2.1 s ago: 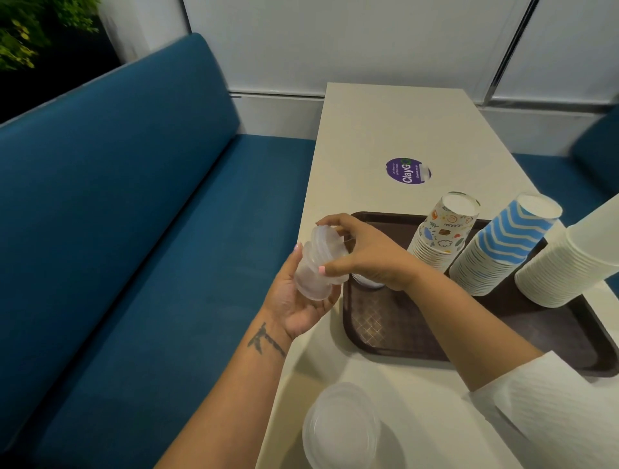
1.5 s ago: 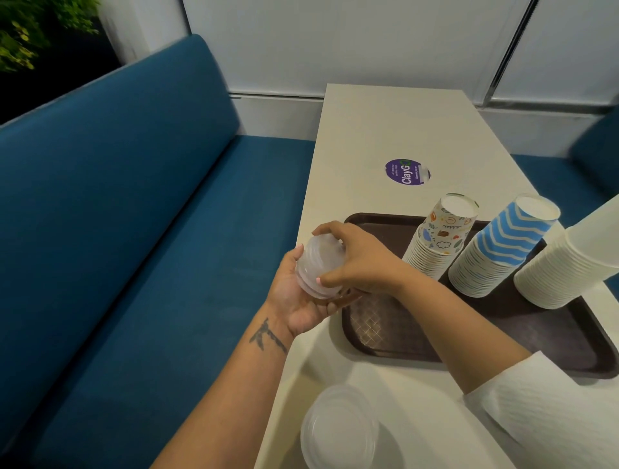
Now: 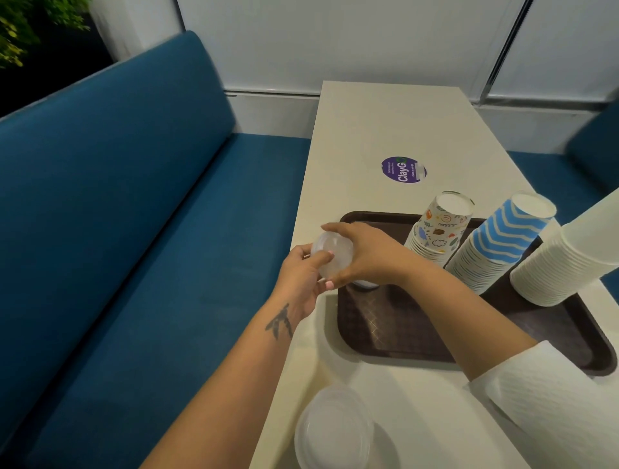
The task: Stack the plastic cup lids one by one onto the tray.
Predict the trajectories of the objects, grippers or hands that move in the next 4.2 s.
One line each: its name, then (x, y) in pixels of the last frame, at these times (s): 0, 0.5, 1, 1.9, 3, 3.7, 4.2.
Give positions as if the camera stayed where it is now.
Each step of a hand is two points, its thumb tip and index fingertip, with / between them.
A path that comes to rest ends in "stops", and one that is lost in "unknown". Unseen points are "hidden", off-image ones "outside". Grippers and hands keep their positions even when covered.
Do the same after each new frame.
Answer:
small stack of clear plastic lids: (332, 254) (360, 262) (359, 264) (371, 253) stops
small stack of clear plastic lids: (335, 429) (335, 429) (335, 429) (335, 429) (348, 402) (329, 411) (341, 413)
left hand: (332, 253)/(327, 249) (343, 242)/(346, 240) (340, 271)/(331, 236) (285, 309)/(307, 282) outside/(318, 376) outside/(306, 371) outside/(299, 365)
right hand: (323, 282)/(321, 221) (363, 281)/(347, 239) (370, 286)/(347, 241) (326, 321)/(317, 300) (372, 367)/(345, 355) outside/(306, 389) (348, 459)/(316, 384)

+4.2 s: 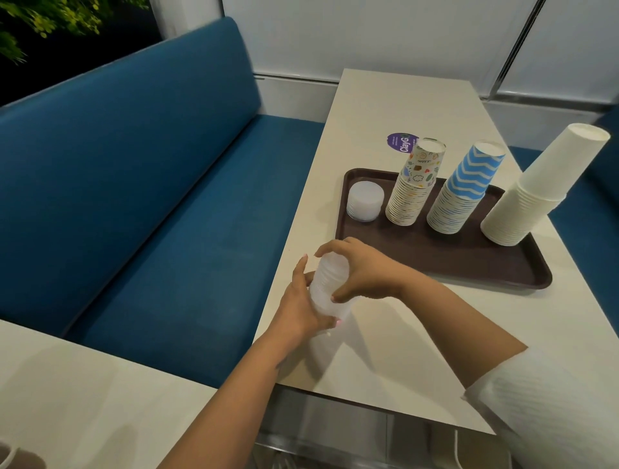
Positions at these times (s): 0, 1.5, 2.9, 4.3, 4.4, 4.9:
small stack of clear plastic lids: (331, 284) (316, 199) (307, 193) (312, 193) (310, 195) (307, 194)
clear plastic cup lid: hidden hidden hidden (359, 157) (360, 170) (359, 187)
left hand: (345, 320)/(303, 253) (315, 177)/(336, 195) (310, 162)/(321, 192) (312, 163)/(330, 191) (309, 164)/(328, 191) (304, 165)/(324, 190)
right hand: (331, 296)/(314, 253) (314, 210)/(315, 171) (362, 210)/(350, 177) (357, 180)/(350, 147) (364, 192)/(352, 162) (367, 204)/(353, 176)

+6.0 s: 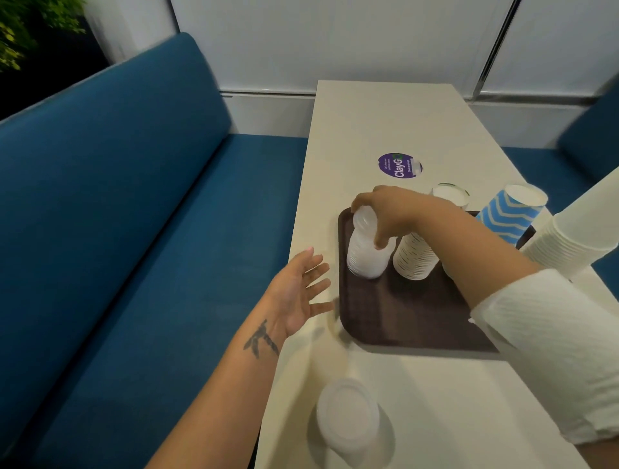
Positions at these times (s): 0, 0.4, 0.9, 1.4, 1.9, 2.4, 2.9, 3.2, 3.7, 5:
small stack of clear plastic lids: (367, 223) (364, 241) (374, 235) (374, 235) (374, 235) (374, 235) (374, 235) (374, 235) hidden hidden
small stack of clear plastic lids: (347, 415) (347, 415) (347, 415) (347, 415) (334, 415) (347, 406) (325, 322) (316, 300) (320, 262) (300, 261)
left hand: (314, 248)/(330, 259) (319, 256)/(329, 260) (322, 252)/(325, 253) (309, 309)/(320, 307) (288, 392)/(297, 395) (314, 392)/(323, 393) (314, 293)/(357, 303) (319, 277)/(342, 275) (326, 237)/(345, 238) (292, 231)/(318, 241)
right hand: (376, 247)/(350, 209) (374, 260)/(350, 222) (344, 238)/(344, 196) (334, 372)/(331, 311) (346, 454)/(315, 368) (352, 446)/(331, 367) (317, 360)/(309, 285) (302, 331)/(295, 249) (324, 267)/(309, 225) (361, 248)/(352, 210)

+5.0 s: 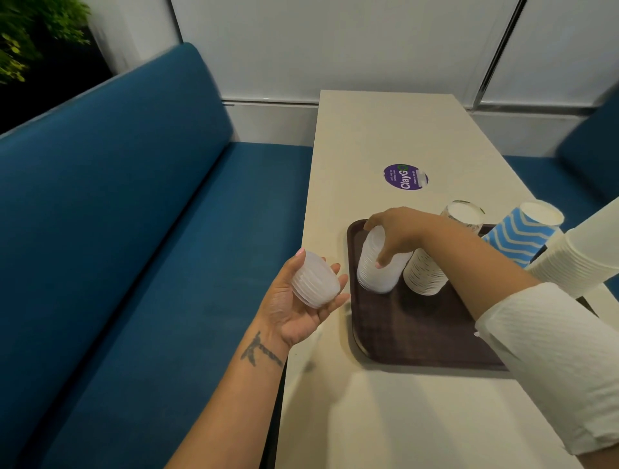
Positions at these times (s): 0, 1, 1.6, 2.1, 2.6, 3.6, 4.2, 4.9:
small stack of clear plastic lids: (315, 280) (331, 284) (326, 283) (326, 273) (334, 261) (381, 235) (387, 235) (387, 235)
clear plastic cup lid: hidden (368, 215) (378, 237) hidden hidden hidden hidden hidden
left hand: (308, 251)/(331, 259) (314, 246)/(350, 257) (315, 248)/(343, 257) (304, 235)/(344, 249) (307, 225)/(350, 242) (361, 261)/(345, 228) (355, 245)/(347, 220) (355, 301)/(321, 245)
right hand: (373, 265)/(363, 224) (359, 246)/(345, 201) (384, 261)/(362, 223) (341, 259)/(325, 202) (329, 295)/(302, 243) (385, 261)/(361, 216) (362, 206)/(363, 185) (374, 315)/(383, 257)

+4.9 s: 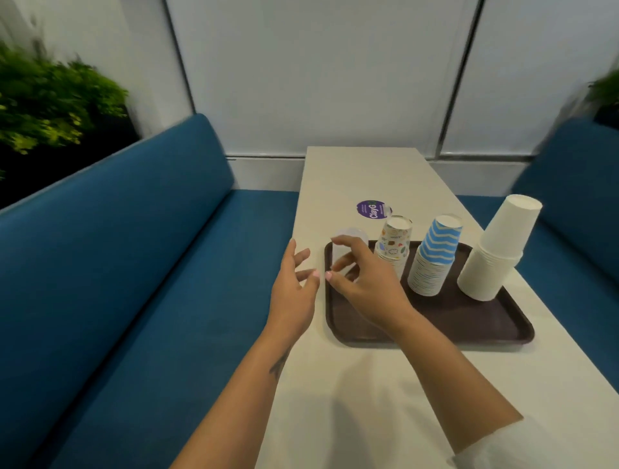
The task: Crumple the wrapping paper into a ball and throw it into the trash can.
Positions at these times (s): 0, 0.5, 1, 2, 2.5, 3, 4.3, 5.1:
left hand: (316, 270)/(294, 236) (249, 421)/(246, 381) outside unknown
right hand: (323, 271)/(329, 237) (284, 411)/(277, 365) outside outside unknown

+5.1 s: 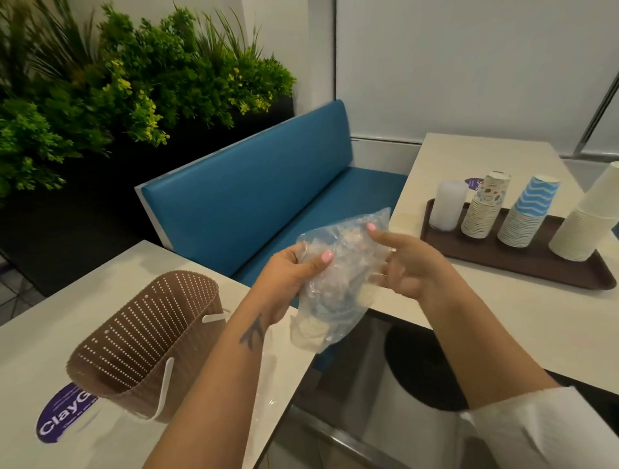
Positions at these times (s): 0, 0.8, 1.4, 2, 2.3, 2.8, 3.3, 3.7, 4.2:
clear plastic wrapper with yellow label: (336, 276) (359, 246) (362, 240) (374, 255) (390, 269) (394, 282) (384, 275) (430, 300) outside
left hand: (332, 255)/(334, 254) (345, 249)/(345, 252) (305, 240)/(344, 277) (335, 278)/(368, 261) (373, 297)/(381, 268) (395, 294)/(380, 294) (380, 270)/(373, 286) (428, 286)/(430, 296) outside/(602, 346)
right hand: (361, 228)/(364, 234) (346, 243)/(332, 243) (366, 244)/(359, 237) (365, 263)/(356, 249) (389, 276)/(356, 257) (376, 251)/(366, 254) (380, 269)/(368, 248) (441, 317)/(437, 262) outside

